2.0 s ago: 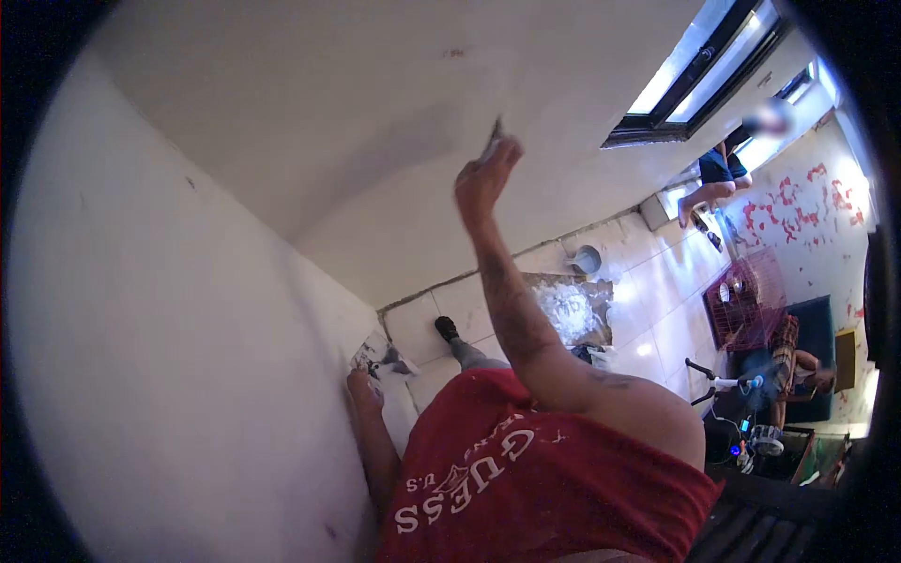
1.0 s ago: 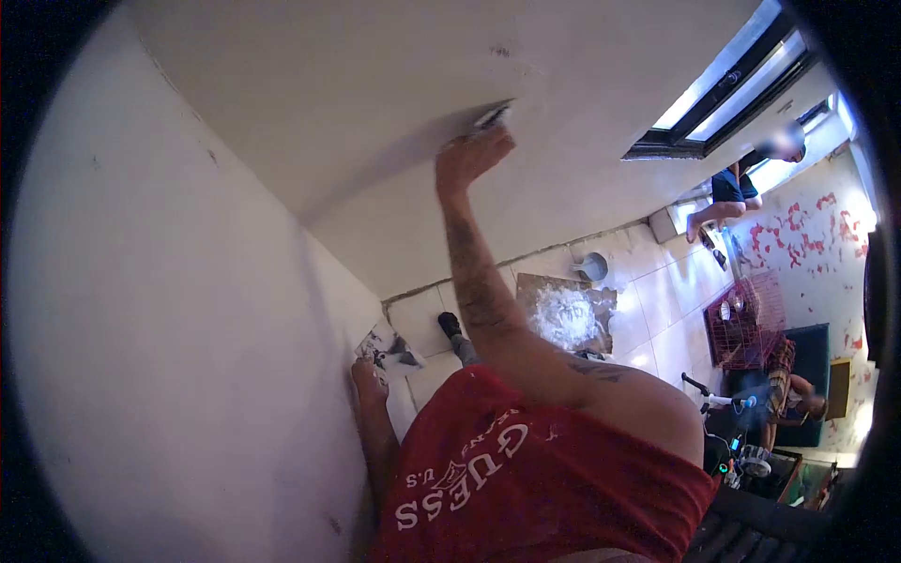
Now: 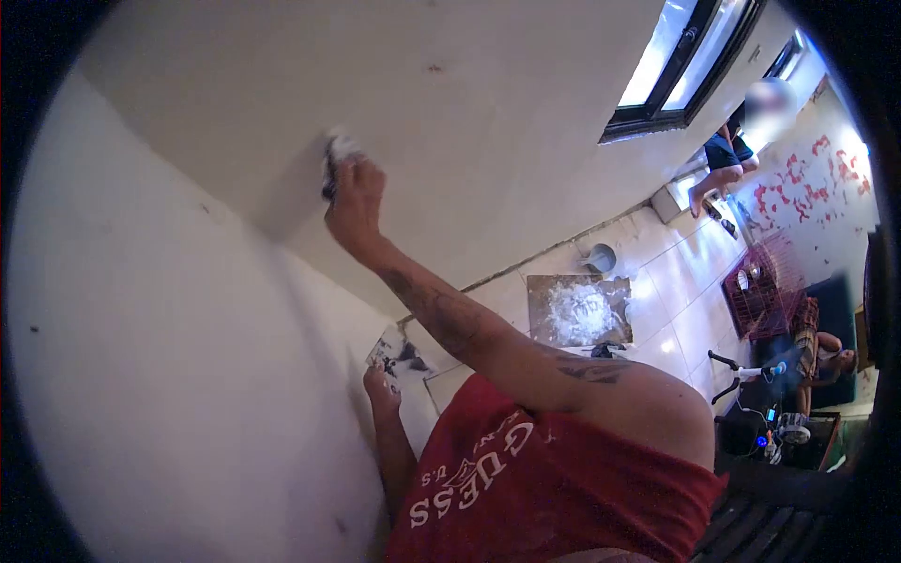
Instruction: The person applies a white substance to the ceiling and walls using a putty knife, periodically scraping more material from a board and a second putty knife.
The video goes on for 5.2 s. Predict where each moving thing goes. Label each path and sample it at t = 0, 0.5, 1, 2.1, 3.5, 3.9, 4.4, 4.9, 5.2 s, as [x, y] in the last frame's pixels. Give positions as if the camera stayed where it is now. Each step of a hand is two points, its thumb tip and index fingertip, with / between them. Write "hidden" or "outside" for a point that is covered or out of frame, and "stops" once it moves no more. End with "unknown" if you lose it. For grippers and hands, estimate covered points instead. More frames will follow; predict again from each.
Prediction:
dark metal putty scraper blade: [336, 160] [453, 288] [476, 263] [524, 157] [397, 164] [476, 117] [452, 163] [385, 124] [412, 257]
plaster-covered scraper blade with printed label: [397, 355] [396, 320] [428, 302] [400, 364] [393, 362] [393, 364] [393, 364] [395, 361] [381, 341]
left hand: [394, 380]/[382, 360] [401, 339]/[382, 319] [421, 302]/[420, 296] [394, 365]/[392, 363] [387, 368]/[381, 366] [388, 368]/[385, 368] [389, 369]/[384, 369] [389, 367]/[384, 366] [387, 372]/[368, 346]
right hand: [347, 188]/[348, 157] [467, 320]/[454, 273] [506, 272]/[469, 265] [525, 175]/[530, 161] [409, 190]/[412, 154] [459, 136]/[479, 119] [442, 182]/[452, 155] [383, 150]/[394, 125] [418, 271]/[406, 244]

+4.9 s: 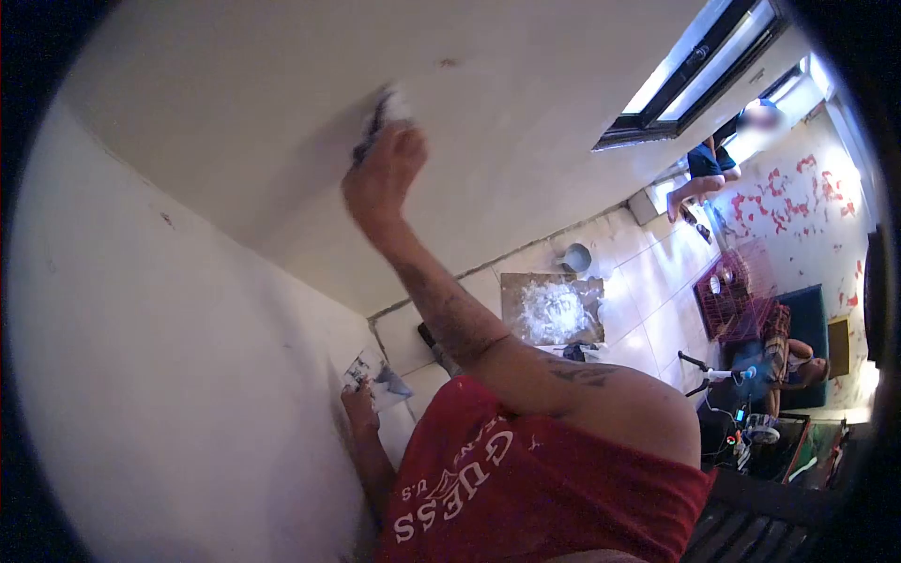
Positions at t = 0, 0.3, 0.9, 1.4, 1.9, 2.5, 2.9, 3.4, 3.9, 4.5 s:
dark metal putty scraper blade: [380, 121] [404, 282] [482, 326] [456, 326] [475, 324] [528, 114] [404, 138] [398, 88] [431, 311] [470, 289]
plaster-covered scraper blade with printed label: [374, 379] [362, 364] [418, 357] [427, 328] [384, 375] [374, 390] [373, 389] [375, 394] [370, 362] [407, 330]
left hand: [369, 385]/[363, 384] [369, 396]/[349, 370] [415, 368]/[412, 356] [417, 325]/[415, 323] [379, 373]/[366, 363] [369, 396]/[366, 403] [367, 397]/[359, 393] [371, 394]/[368, 392] [383, 394]/[359, 370] [403, 332]/[395, 323]
right hand: [374, 152]/[392, 123] [412, 299]/[398, 266] [510, 332]/[478, 322] [499, 328]/[461, 325] [500, 326]/[481, 314] [517, 138]/[539, 105] [410, 160]/[415, 127] [390, 122]/[400, 85] [448, 328]/[431, 297] [499, 298]/[466, 288]

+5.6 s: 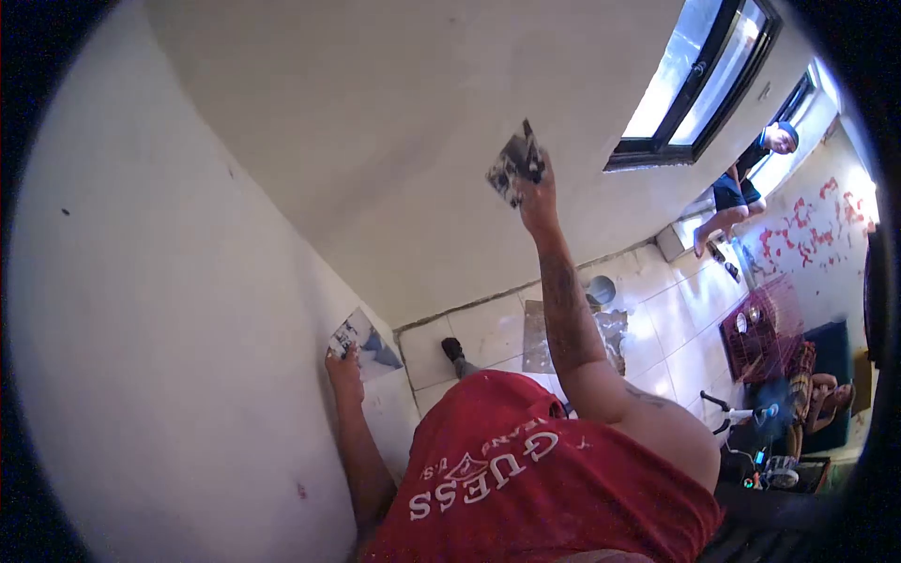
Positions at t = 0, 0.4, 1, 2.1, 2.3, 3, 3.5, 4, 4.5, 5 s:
dark metal putty scraper blade: [515, 162] [475, 91] [468, 84] [382, 253] [516, 331] [570, 411] [525, 413] [541, 344] [531, 353] [541, 349]
plaster-covered scraper blade with printed label: [363, 346] [363, 348] [365, 344] [384, 355] [400, 360] [523, 306] [503, 367] [496, 327] [499, 332] [505, 338]
left hand: [355, 345]/[353, 341] [356, 357]/[347, 353] [360, 353]/[353, 345] [378, 354]/[376, 346] [397, 364]/[396, 355] [519, 305]/[519, 308] [504, 365]/[505, 361] [521, 339]/[521, 339] [510, 345]/[512, 344] [511, 348]/[513, 347]
right hand: [518, 172]/[523, 150] [469, 116]/[483, 92] [461, 109]/[477, 84] [381, 275]/[363, 257] [520, 343]/[516, 340] [584, 403]/[582, 400] [528, 412]/[531, 403] [544, 352]/[548, 346] [533, 357]/[534, 349] [541, 351]/[543, 348]

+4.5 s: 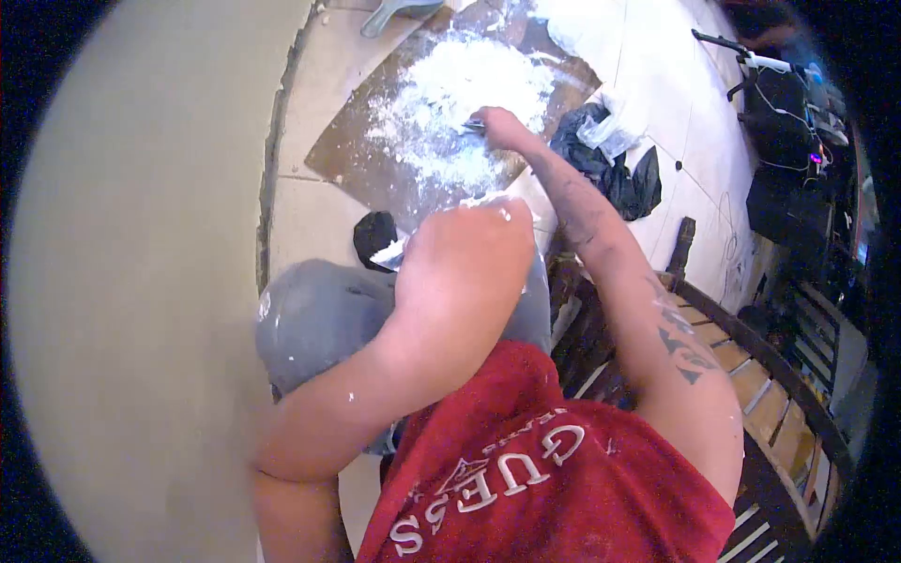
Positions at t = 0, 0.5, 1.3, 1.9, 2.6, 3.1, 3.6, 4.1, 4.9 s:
dark metal putty scraper blade: [474, 127] [481, 106] [504, 130] [487, 122] [482, 122] [844, 170] hidden hidden hidden
plaster-covered scraper blade with printed label: [422, 236] [457, 223] [460, 206] [446, 217] [411, 221] [458, 242] hidden hidden hidden
left hand: [502, 243]/[505, 229] [510, 242]/[511, 227] [504, 238]/[506, 223] [492, 249]/[491, 227] [495, 202]/[490, 205] [430, 211]/[453, 149] unknown
right hand: [486, 130]/[473, 116] [485, 109]/[483, 101] [481, 132]/[479, 121] [493, 132]/[490, 119] [496, 124]/[485, 114] unknown

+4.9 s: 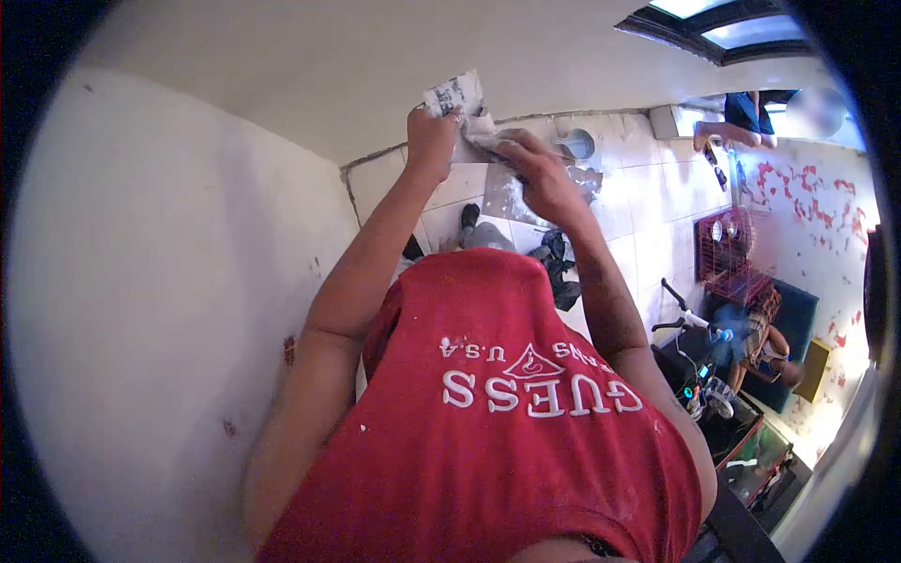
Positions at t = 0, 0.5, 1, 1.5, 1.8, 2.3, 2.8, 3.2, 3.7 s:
dark metal putty scraper blade: [491, 142] [534, 110] outside outside outside outside outside outside outside
plaster-covered scraper blade with printed label: [460, 113] [411, 100] [382, 161] [319, 190] [322, 188] [332, 193] [343, 190] stops
left hand: [461, 114]/[463, 113] [404, 111]/[404, 106] [365, 173]/[364, 164] [315, 216]/[310, 200] [314, 217]/[309, 202] [326, 209]/[326, 199] [334, 200]/[335, 190] [335, 208]/[335, 199] [337, 207]/[335, 196]
right hand: [530, 171]/[502, 144] [563, 123]/[540, 91] outside outside outside outside outside outside outside

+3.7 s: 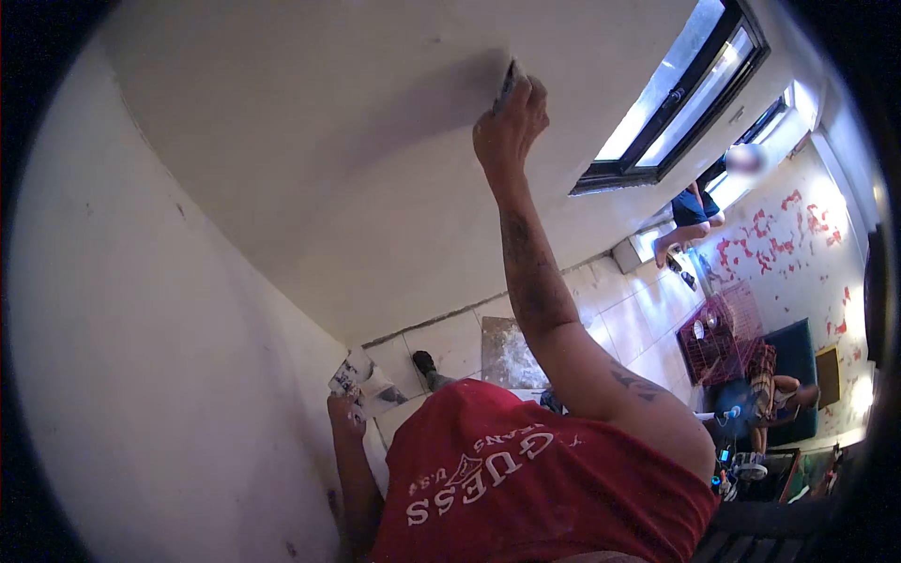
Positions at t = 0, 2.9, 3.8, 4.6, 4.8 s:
dark metal putty scraper blade: [508, 84] [427, 364] [432, 164] [413, 183] [497, 123]
left hand: [360, 394]/[358, 383] [351, 385]/[342, 374] [344, 405]/[339, 398] [358, 404]/[351, 393] [363, 418]/[357, 407]
right hand: [495, 106]/[510, 78] [447, 366]/[415, 348] [433, 190]/[445, 163] [418, 194]/[432, 171] [473, 144]/[498, 124]

